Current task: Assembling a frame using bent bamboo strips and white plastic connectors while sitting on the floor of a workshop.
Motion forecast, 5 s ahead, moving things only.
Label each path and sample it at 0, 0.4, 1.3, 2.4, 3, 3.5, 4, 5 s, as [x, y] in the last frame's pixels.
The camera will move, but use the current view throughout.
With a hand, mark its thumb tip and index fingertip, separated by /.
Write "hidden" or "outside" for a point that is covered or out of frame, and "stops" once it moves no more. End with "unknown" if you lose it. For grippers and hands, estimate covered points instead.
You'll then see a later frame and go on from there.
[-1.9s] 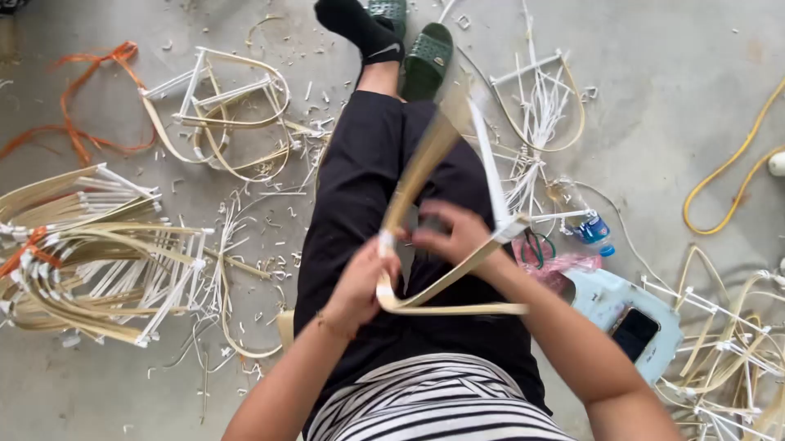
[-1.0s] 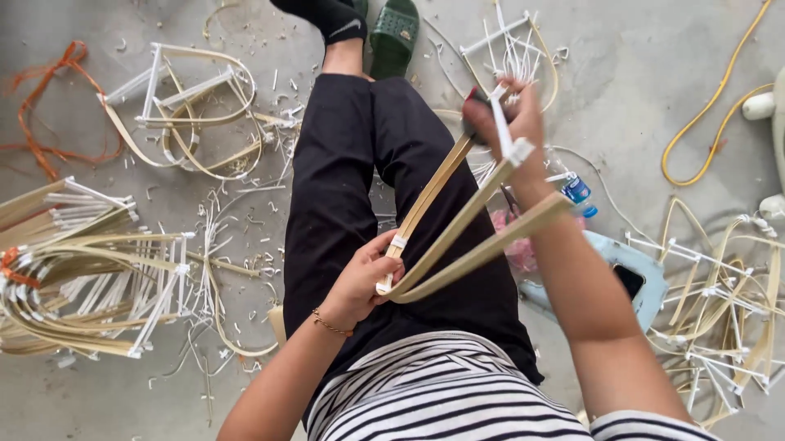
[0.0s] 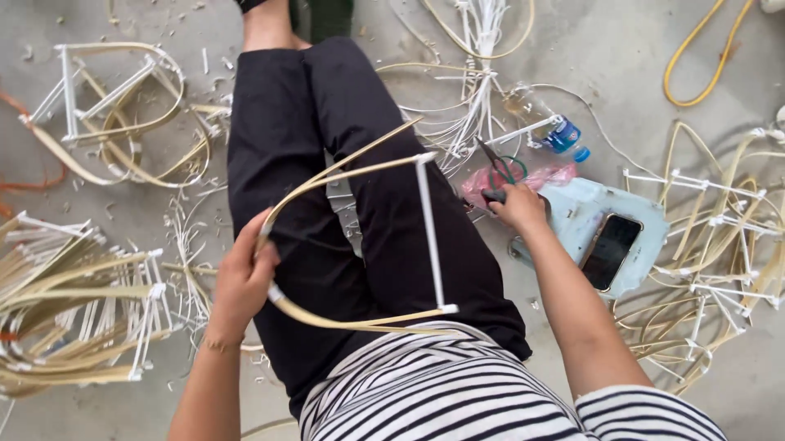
double bamboo U-frame with white crossbar: [350, 239] [338, 249] [351, 208] stops
single bent bamboo strip: hidden hidden [272, 164] [312, 335] [319, 334] [317, 329] [314, 330] [311, 321]
white connector rod with wrapped ends: hidden hidden [538, 92] [405, 274] [394, 275] [388, 272] [386, 275] [384, 266]
left hand: [273, 249]/[274, 212] [279, 250]/[257, 225] [443, 257]/[449, 237] [351, 242]/[353, 236] [345, 243]/[348, 233] [342, 238]/[344, 229] [340, 241]/[342, 232] [340, 233]/[341, 225]
right hand: [491, 202]/[502, 185] [450, 142]/[454, 136] [525, 235]/[521, 225] [480, 321]/[466, 296] [557, 265]/[584, 245] [587, 227]/[591, 224] [591, 225]/[590, 225] [575, 235]/[580, 229]

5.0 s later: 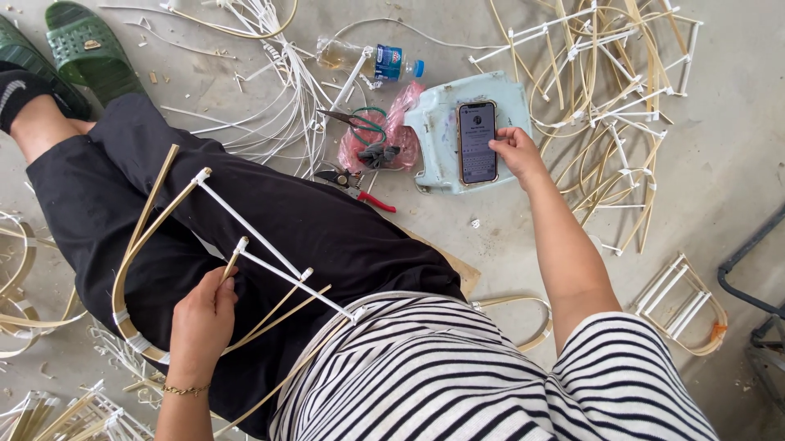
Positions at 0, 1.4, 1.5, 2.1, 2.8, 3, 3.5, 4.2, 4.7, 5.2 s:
right hand: [491, 142]/[495, 133] [478, 133]/[495, 115] [479, 142]/[496, 120] [491, 150]/[504, 127] [488, 180]/[493, 154] [476, 182]/[497, 151] [485, 168]/[497, 149] [480, 163]/[499, 148] [491, 176]/[495, 148] [508, 166]/[513, 148]

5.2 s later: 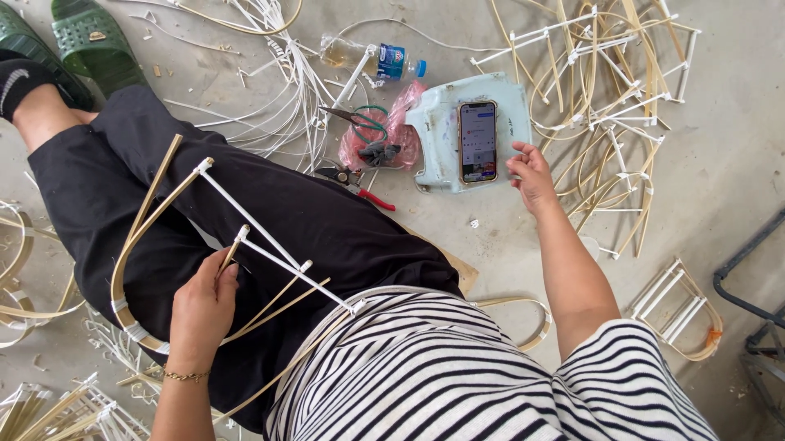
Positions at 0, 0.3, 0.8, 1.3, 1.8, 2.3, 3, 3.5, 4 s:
double bamboo U-frame with white crossbar: [194, 246] [194, 246] [194, 246] [194, 246] [194, 246] [194, 246] [194, 246] [194, 246] [214, 263]
single bent bamboo strip: [245, 359] [246, 358] [200, 349] [238, 328] [202, 351] outside outside hidden hidden
white connector rod with wrapped ends: [297, 272] [299, 271] [237, 230] [258, 203] [132, 176] [73, 304] [405, 195] [407, 182] [405, 193]
left hand: [233, 267]/[231, 253] [231, 266]/[232, 253] [157, 242]/[163, 224] [169, 253]/[160, 231] [68, 265]/[73, 241] outside outside outside [220, 179]/[185, 149]
right hand: [507, 163]/[513, 145] [510, 162]/[513, 147] [410, 209]/[397, 188] [347, 239]/[338, 239] [353, 209]/[337, 191] [216, 439]/[226, 392] [415, 144]/[406, 154] [414, 147]/[402, 155] [404, 157]/[386, 164]

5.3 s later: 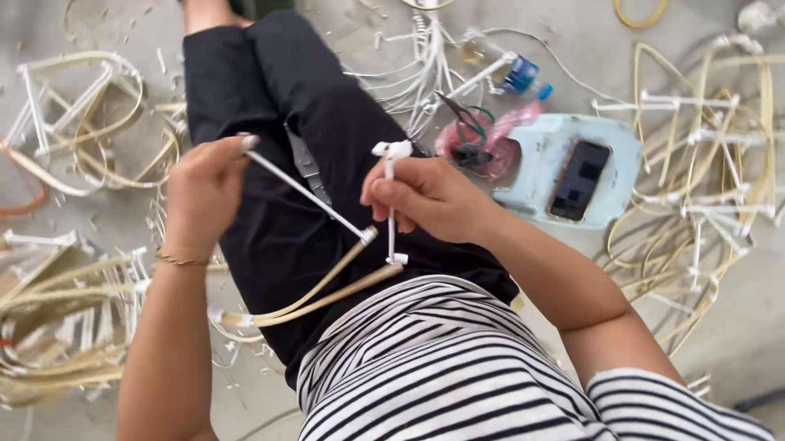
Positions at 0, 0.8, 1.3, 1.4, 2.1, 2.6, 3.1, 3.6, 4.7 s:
double bamboo U-frame with white crossbar: [276, 239] [284, 253] [282, 246] [281, 243] [294, 237] [300, 236] [285, 244] stops
white connector rod with wrapped ends: [391, 206] [365, 229] [360, 234] [359, 233] [358, 223] [362, 231] [355, 237] [347, 228] [337, 229]
left hand: [247, 162]/[250, 146] [319, 191]/[320, 157] [343, 212]/[338, 193] [342, 210]/[338, 194] [330, 199]/[329, 193] [339, 204]/[334, 195] [346, 209]/[336, 206] [313, 190]/[315, 185] [297, 188]/[301, 186]
right hand: [379, 186]/[372, 203] [347, 212]/[356, 229] [346, 222]/[351, 232] [344, 221]/[347, 227] [381, 129]/[369, 137] [354, 195]/[355, 186] [349, 197]/[351, 198] [563, 188]/[580, 181] [578, 166]/[589, 155]

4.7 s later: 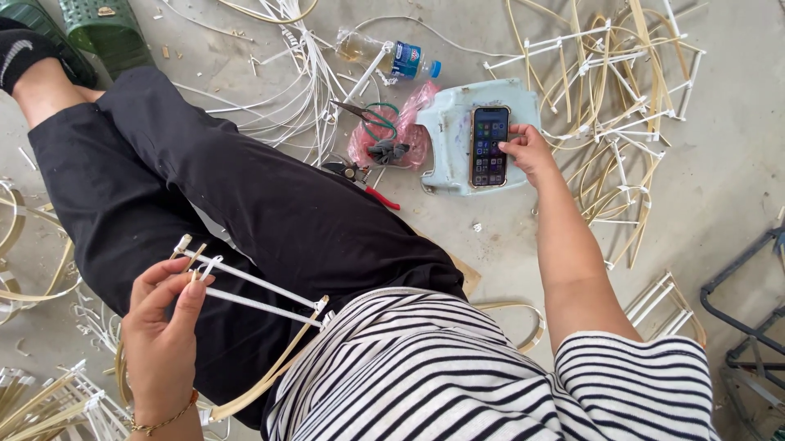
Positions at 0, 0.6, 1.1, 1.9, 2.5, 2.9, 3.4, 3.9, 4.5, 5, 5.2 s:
double bamboo U-frame with white crossbar: [215, 331] [216, 332] [215, 339] [216, 343] [209, 340] [182, 368] [172, 371] [160, 385] [168, 373] [168, 375] [176, 369]
white connector rod with wrapped ends: [260, 305] [261, 307] [265, 310] [267, 312] [271, 310] [257, 327] [263, 323] [260, 323] [260, 321] [254, 325] [253, 327]
left hand: [198, 281]/[204, 274] [199, 284]/[204, 274] [201, 287]/[207, 278] [209, 293]/[214, 284] [217, 291]/[214, 279] [225, 300]/[226, 291] [231, 305]/[226, 298] [201, 309]/[203, 295] [215, 301]/[216, 291] [219, 301]/[222, 292] [224, 298]/[223, 292]
right hand: [500, 144]/[508, 130] [501, 135]/[511, 124] [517, 108]/[525, 113] [506, 119]/[523, 112] [308, 259]/[293, 248] [243, 295]/[212, 258] [252, 306]/[251, 294] [249, 298]/[251, 293] [250, 304]/[255, 290] [221, 266]/[225, 248] [200, 270]/[181, 264]

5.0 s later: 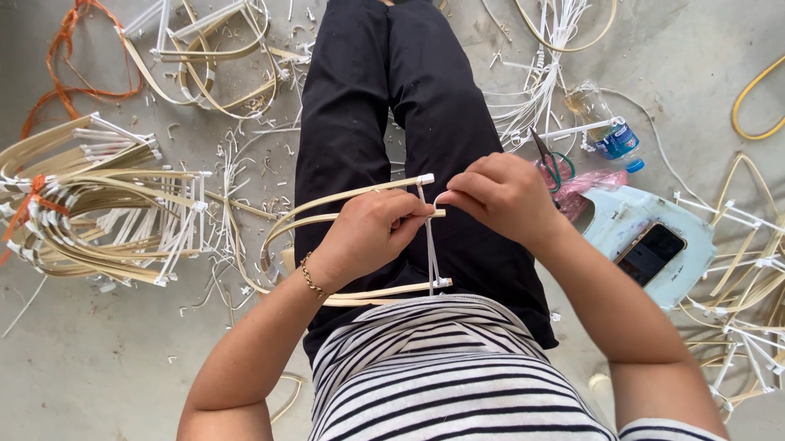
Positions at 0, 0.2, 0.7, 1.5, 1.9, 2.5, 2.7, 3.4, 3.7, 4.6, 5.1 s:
double bamboo U-frame with white crossbar: [347, 243] [354, 243] [348, 243] [349, 246] [353, 244] [358, 244] [367, 242] [381, 242] [371, 239] [364, 236] [346, 240]
left hand: [424, 218]/[427, 213] [427, 219]/[428, 214] [419, 206]/[424, 196] [419, 207]/[427, 200] [416, 209]/[419, 204] [433, 221]/[438, 220] [430, 218]/[442, 211] [418, 211]/[428, 201] [412, 219]/[413, 202] [413, 213]/[406, 202] [418, 212]/[417, 203]
right hand: [442, 195]/[455, 184] [437, 187]/[436, 173] [456, 191]/[446, 177] [432, 262]/[423, 250] [433, 252]/[418, 238] [432, 200]/[422, 207] [441, 192]/[433, 197] [443, 254]/[442, 245] [432, 256]/[429, 249] [425, 256]/[424, 246] [441, 192]/[433, 197]

